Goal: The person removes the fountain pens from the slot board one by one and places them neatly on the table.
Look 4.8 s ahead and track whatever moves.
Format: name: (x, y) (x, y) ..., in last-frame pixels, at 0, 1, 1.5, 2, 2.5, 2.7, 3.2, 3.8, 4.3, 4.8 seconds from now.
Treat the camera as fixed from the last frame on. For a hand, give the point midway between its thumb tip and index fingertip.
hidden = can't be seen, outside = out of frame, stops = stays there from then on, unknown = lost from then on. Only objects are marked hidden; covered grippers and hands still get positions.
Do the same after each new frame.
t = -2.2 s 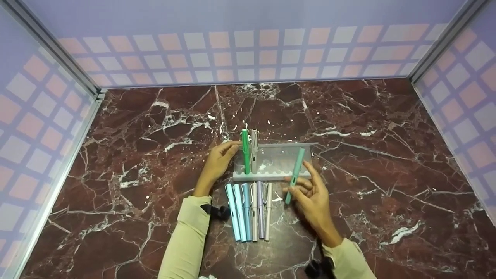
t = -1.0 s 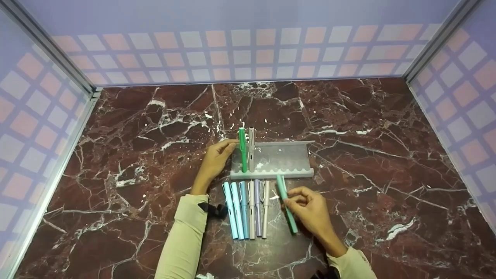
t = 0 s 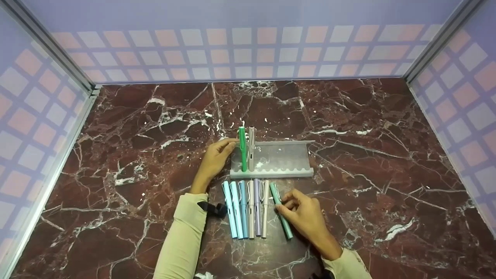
pale pink fountain pen: (251, 150) (251, 150) (251, 150) (251, 150) (251, 150) (251, 150) (251, 150) (251, 150) (252, 148) (264, 146)
right hand: (276, 201) (273, 199) (275, 194) (280, 173) (281, 155) (280, 151) (264, 151) (252, 159) (248, 160) (255, 155)

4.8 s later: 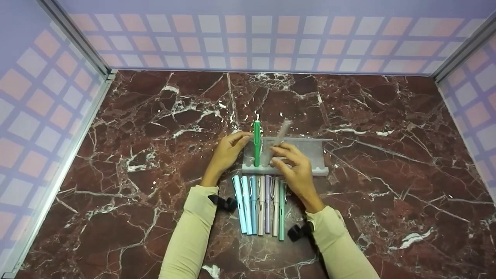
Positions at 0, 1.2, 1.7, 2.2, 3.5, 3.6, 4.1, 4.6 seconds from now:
pale pink fountain pen: (278, 142) (299, 166) (301, 173) (312, 185) (306, 195) (305, 196) (302, 199) (300, 204)
right hand: (269, 151) (298, 163) (304, 166) (313, 177) (303, 188) (302, 189) (299, 193) (298, 197)

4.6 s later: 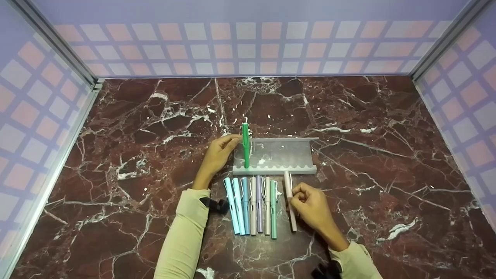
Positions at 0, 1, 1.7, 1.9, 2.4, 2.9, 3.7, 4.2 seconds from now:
right hand: (288, 195) (286, 197) (282, 200) (285, 195) (297, 168) (287, 144) (254, 147) (244, 159)

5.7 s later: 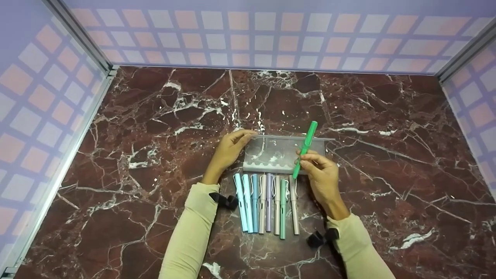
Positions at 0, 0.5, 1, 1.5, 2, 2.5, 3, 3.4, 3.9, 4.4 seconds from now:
bright green fountain pen: (305, 150) (306, 157) (315, 168) (325, 184) (318, 191) (310, 199) (304, 205) stops
right hand: (298, 157) (305, 156) (312, 163) (320, 179) (314, 186) (309, 194) (304, 198) (301, 198) (299, 195) (303, 190)

